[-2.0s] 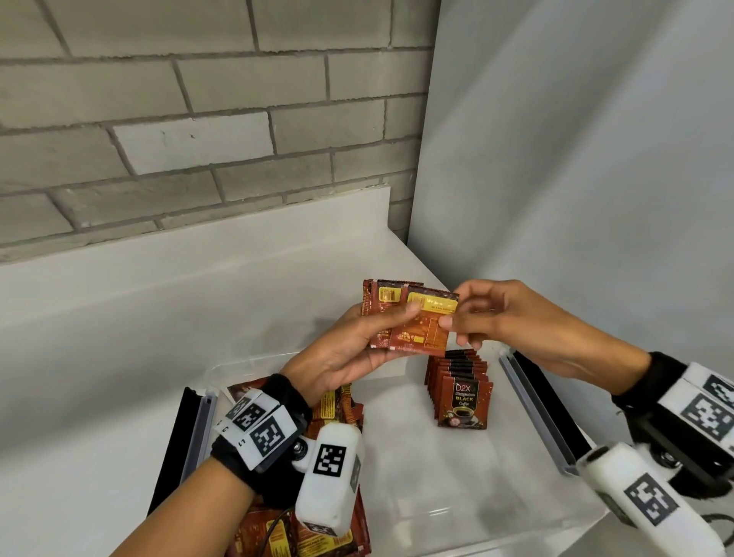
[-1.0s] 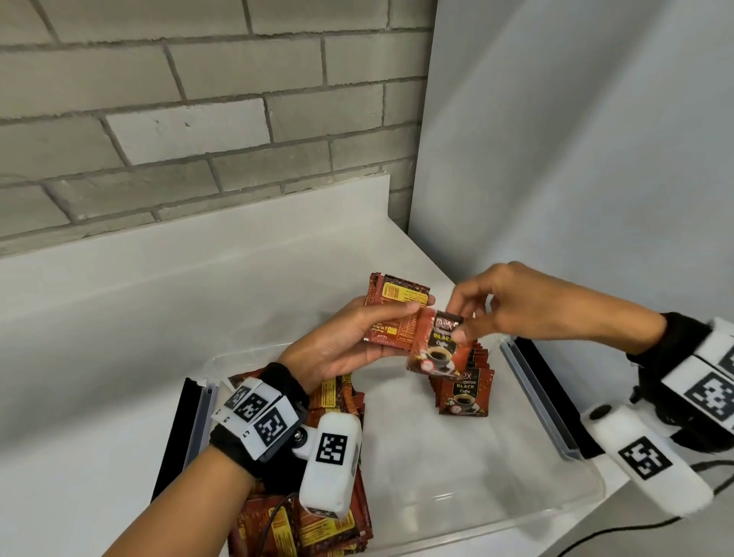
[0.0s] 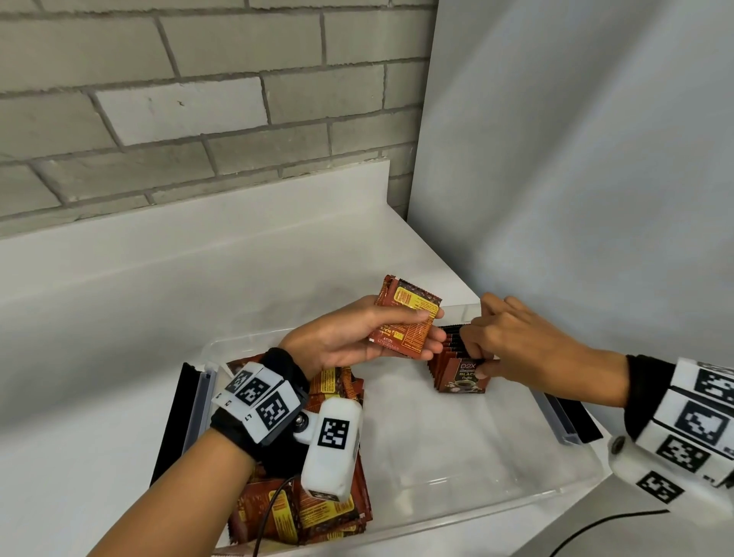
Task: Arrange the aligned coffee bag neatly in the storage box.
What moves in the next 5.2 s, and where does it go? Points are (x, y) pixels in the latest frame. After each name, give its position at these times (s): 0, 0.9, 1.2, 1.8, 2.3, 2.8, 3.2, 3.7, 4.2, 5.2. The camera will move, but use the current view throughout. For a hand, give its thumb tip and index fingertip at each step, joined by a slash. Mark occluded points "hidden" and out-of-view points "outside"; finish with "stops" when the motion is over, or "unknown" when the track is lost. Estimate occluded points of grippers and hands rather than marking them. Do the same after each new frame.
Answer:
small stack of red coffee sachets: (406, 317) (416, 337) (417, 336) (407, 313) (412, 320) (400, 300) (412, 310) (412, 314) (415, 316) (402, 289)
red coffee sachet: hidden hidden hidden (424, 338) (450, 316) (436, 328) (445, 349) (463, 376) (466, 379) (474, 379)
left hand: (428, 316)/(444, 315) (439, 340)/(449, 337) (437, 343)/(447, 337) (440, 336)/(448, 324) (437, 284)/(457, 317) (432, 330)/(439, 308) (443, 336)/(454, 321) (434, 298)/(446, 305) (438, 314)/(444, 303) (445, 324)/(455, 302)
right hand: (468, 365)/(475, 350) (477, 384)/(472, 373) (488, 399)/(490, 386) (456, 345)/(453, 327) (477, 328)/(491, 325) (459, 346)/(461, 311) (458, 343)/(455, 311) (477, 376)/(480, 360) (486, 393)/(481, 361) (456, 346)/(458, 333)

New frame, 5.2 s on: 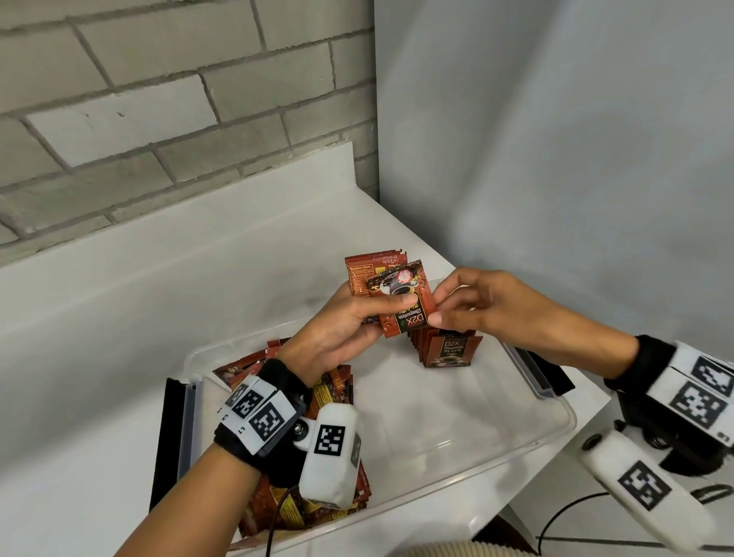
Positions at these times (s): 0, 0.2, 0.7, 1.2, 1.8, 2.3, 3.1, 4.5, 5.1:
small stack of red coffee sachets: (370, 274) (369, 275) (370, 281) (370, 281) (374, 283) (381, 290) (385, 292) (373, 263) (387, 265)
red coffee sachet: (403, 299) (406, 300) (422, 287) (431, 297) (452, 352) (452, 355) (443, 336) stops
red coffee sachet: hidden hidden hidden hidden hidden hidden (410, 308) (428, 271) (435, 268)
left hand: (415, 302)/(423, 279) (414, 302)/(419, 278) (411, 308)/(415, 280) (404, 285)/(408, 268) (394, 282)/(408, 265) (403, 295)/(407, 275) (401, 270)/(429, 288) (413, 270)/(415, 256) (420, 275)/(425, 255)
right hand: (429, 322)/(432, 309) (434, 300)/(437, 292) (430, 269)/(426, 256) (453, 303)/(453, 300) (476, 364)/(478, 343) (461, 352)/(469, 335) (422, 310)/(433, 297) (458, 291)/(452, 293) (457, 272)/(456, 267)

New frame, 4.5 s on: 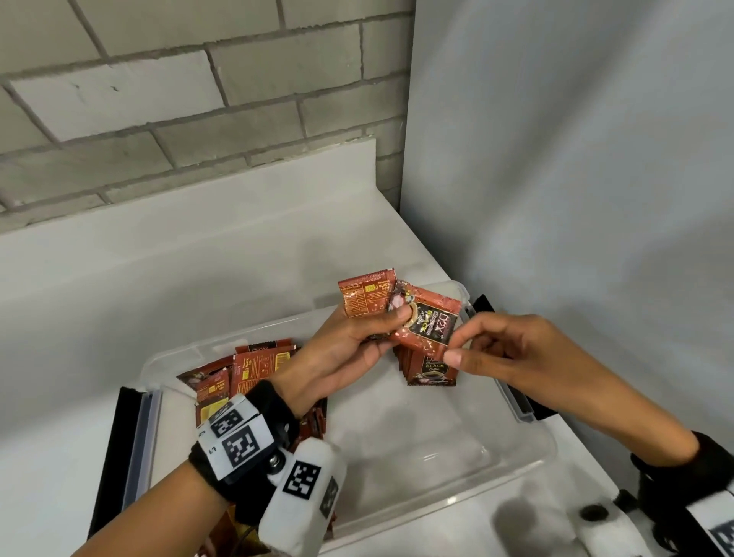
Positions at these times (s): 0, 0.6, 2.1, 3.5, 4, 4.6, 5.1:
small stack of red coffee sachets: (366, 296) (379, 304) (402, 304) (447, 305) (459, 339) (460, 380) (462, 377)
red coffee sachet: (425, 320) (436, 316) (458, 377) (463, 388) (463, 388) hidden hidden
left hand: (410, 314)/(416, 295) (416, 322)/(426, 300) (422, 307)/(436, 303) (431, 312)/(432, 286) (446, 325)/(453, 314) (445, 381)/(436, 366) (436, 370)/(483, 348)
right hand: (453, 362)/(448, 356) (461, 325)/(460, 320) (480, 379)/(478, 363) (495, 337)/(479, 278) (484, 327)/(472, 311) (470, 366)/(453, 371) (452, 409)/(449, 403)

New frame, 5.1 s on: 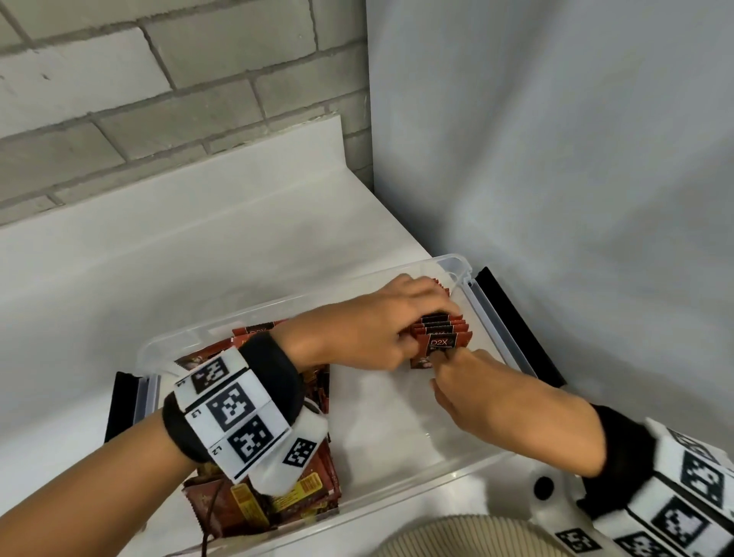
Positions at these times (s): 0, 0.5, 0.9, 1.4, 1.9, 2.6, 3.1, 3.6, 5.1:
bunch of red coffee sachets: hidden hidden hidden hidden hidden hidden hidden (269, 369) (319, 258)
left hand: (413, 341)/(459, 315) (386, 338)/(450, 283) (408, 296)/(455, 280) (394, 302)/(441, 281) (400, 296)/(456, 272) (407, 380)/(423, 347) (381, 367)/(398, 346) (278, 366)/(320, 360) (318, 254)/(324, 251)
right hand: (435, 380)/(432, 375) (438, 379)/(425, 352) (432, 382)/(419, 350) (431, 382)/(419, 349) (429, 380)/(417, 349) (462, 380)/(438, 369) (445, 380)/(420, 363) (295, 437)/(304, 401) (336, 230)/(333, 228)

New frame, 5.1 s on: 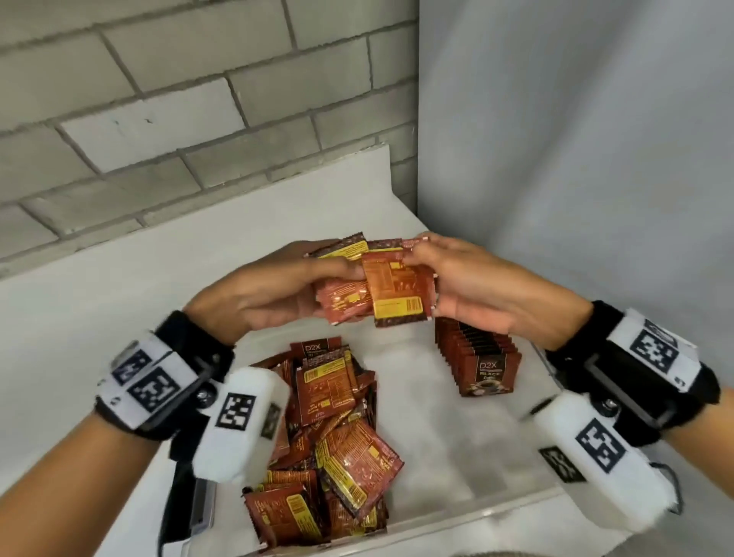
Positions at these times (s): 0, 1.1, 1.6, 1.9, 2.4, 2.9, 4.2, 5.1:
bunch of red coffee sachets: (376, 280) (394, 252) (390, 245) (392, 245) (388, 245) (391, 249) (379, 258) (379, 262)
left hand: (378, 276)/(380, 274) (372, 223)/(397, 219) (388, 245)/(386, 215) (369, 226)/(384, 212) (370, 232)/(369, 205) (387, 258)/(393, 215) (394, 239)/(412, 241) (396, 252)/(404, 248)
right hand: (393, 254)/(390, 253) (373, 237)/(379, 223) (394, 239)/(404, 217) (397, 235)/(408, 217) (396, 233)/(402, 227) (393, 236)/(395, 225) (357, 312)/(366, 213) (356, 303)/(362, 220)

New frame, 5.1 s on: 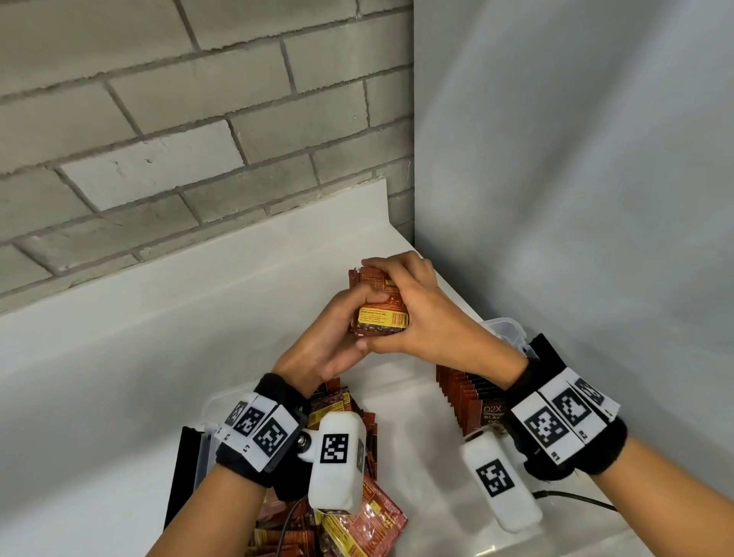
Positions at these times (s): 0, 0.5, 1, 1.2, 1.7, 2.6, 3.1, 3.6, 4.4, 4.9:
bunch of red coffee sachets: (378, 302) (369, 297) (368, 296) (360, 300) (347, 290) (363, 292) (371, 295) (366, 297) (422, 321) (408, 324)
red coffee sachet: hidden (387, 290) (375, 266) (379, 285) (387, 285) (497, 426) stops
red coffee sachet: hidden hidden hidden hidden hidden hidden hidden (395, 300) (479, 298) (451, 310)
left hand: (396, 293)/(403, 288) (366, 257)/(397, 263) (360, 251)/(391, 267) (372, 269)/(386, 265) (381, 282)/(377, 250) (370, 283)/(382, 260) (386, 290)/(392, 265) (398, 298)/(398, 261) (427, 282)/(456, 285) (445, 334)/(456, 297)
right hand: (355, 345)/(360, 259) (395, 266)/(394, 258) (402, 258)/(400, 248) (406, 269)/(398, 270) (397, 301)/(399, 284) (504, 420)/(492, 419) (523, 446)/(499, 423) (521, 404)/(511, 390) (493, 316)/(497, 302) (482, 330)/(473, 305)

